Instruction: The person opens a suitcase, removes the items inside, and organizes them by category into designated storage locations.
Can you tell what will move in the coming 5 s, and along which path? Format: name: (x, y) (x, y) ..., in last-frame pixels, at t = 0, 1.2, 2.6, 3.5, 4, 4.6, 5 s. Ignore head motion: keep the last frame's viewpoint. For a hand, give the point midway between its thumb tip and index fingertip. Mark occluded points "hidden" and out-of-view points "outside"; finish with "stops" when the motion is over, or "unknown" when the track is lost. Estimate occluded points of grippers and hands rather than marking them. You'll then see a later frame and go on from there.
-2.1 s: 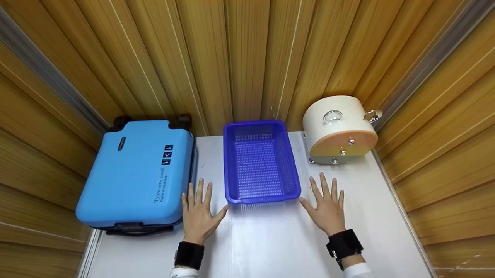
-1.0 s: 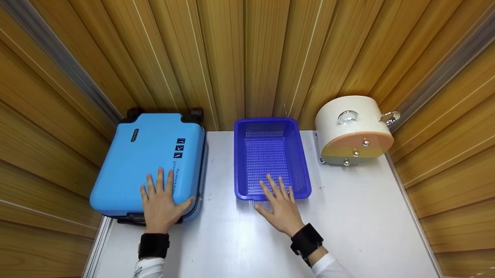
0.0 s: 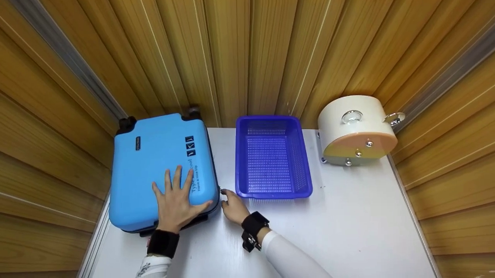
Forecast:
blue hard-shell suitcase: (162, 171) (167, 173) (175, 174) (174, 171) (174, 168) stops
left hand: (206, 190) (214, 184) (211, 187) (202, 200) (212, 187) (211, 202) (217, 194)
right hand: (227, 197) (228, 216) (230, 216) (229, 214) (227, 221) (228, 217) (232, 215)

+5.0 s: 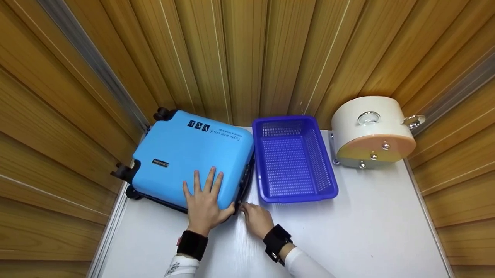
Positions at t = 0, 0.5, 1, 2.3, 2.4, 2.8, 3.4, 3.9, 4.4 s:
left hand: (232, 190) (240, 186) (241, 191) (243, 189) (242, 189) (244, 189) (232, 197) (231, 227) (237, 225)
right hand: (246, 211) (248, 219) (250, 217) (257, 216) (257, 216) (244, 224) (238, 224) (232, 192) (224, 197)

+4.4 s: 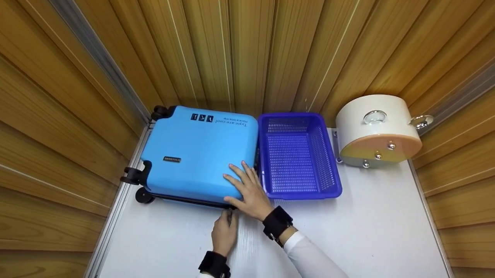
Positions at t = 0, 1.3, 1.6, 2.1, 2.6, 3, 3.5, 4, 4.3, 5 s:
left hand: (239, 217) (158, 207) (150, 200) (160, 221) (178, 229) (192, 231) (219, 228) (225, 228) (217, 229) (185, 220)
right hand: (228, 189) (228, 190) (228, 190) (240, 169) (230, 178) (235, 170) (218, 182) (210, 188) stops

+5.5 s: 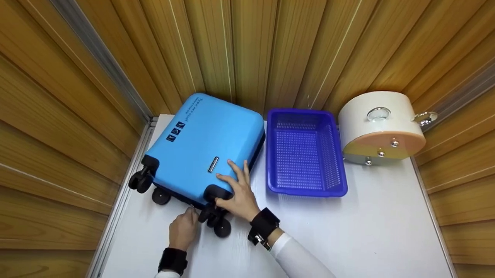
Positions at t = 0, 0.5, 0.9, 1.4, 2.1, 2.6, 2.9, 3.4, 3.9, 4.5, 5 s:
left hand: (199, 219) (225, 222) (221, 222) (185, 216) (171, 220) (163, 194) (161, 188) (159, 179) (201, 179) (230, 204) (218, 193)
right hand: (221, 190) (242, 184) (243, 183) (243, 183) (243, 184) (243, 184) (243, 184) (244, 184) (243, 184) (244, 183) (238, 176)

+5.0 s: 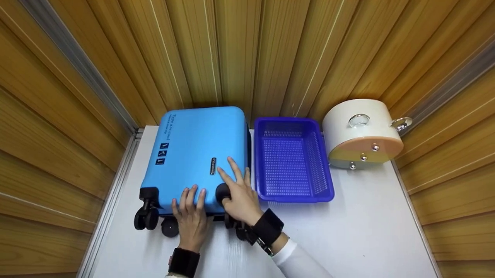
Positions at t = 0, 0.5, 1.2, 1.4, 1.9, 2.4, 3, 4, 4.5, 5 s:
blue hard-shell suitcase: (198, 163) (196, 162) (188, 159) (183, 158) (151, 159) (145, 160) stops
purple plastic basket: (292, 161) (292, 161) (292, 161) (292, 161) (292, 161) (292, 161) (292, 161) (292, 161) (292, 160) (290, 171)
left hand: (208, 204) (206, 200) (178, 191) (165, 189) (118, 193) (84, 195) (84, 204) (226, 211) (274, 206) (274, 220)
right hand: (228, 186) (251, 193) (233, 221) (232, 221) (232, 222) (232, 221) (233, 220) (309, 189) (335, 184) (336, 196)

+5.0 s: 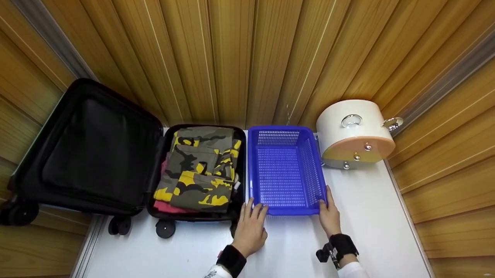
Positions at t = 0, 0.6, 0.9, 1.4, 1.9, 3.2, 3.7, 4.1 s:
purple plastic basket: (285, 171) (289, 180) stops
folded yellow and gray camouflage garment: (199, 168) (199, 168) (199, 168) (202, 168) (202, 168) (207, 167) (209, 166) (219, 159)
left hand: (268, 219) (270, 232) (251, 211) (182, 179) (180, 184) (191, 193) (192, 180) (202, 180)
right hand: (330, 195) (333, 206) (326, 195) (250, 181) (229, 186) (234, 180) (237, 178) (252, 170)

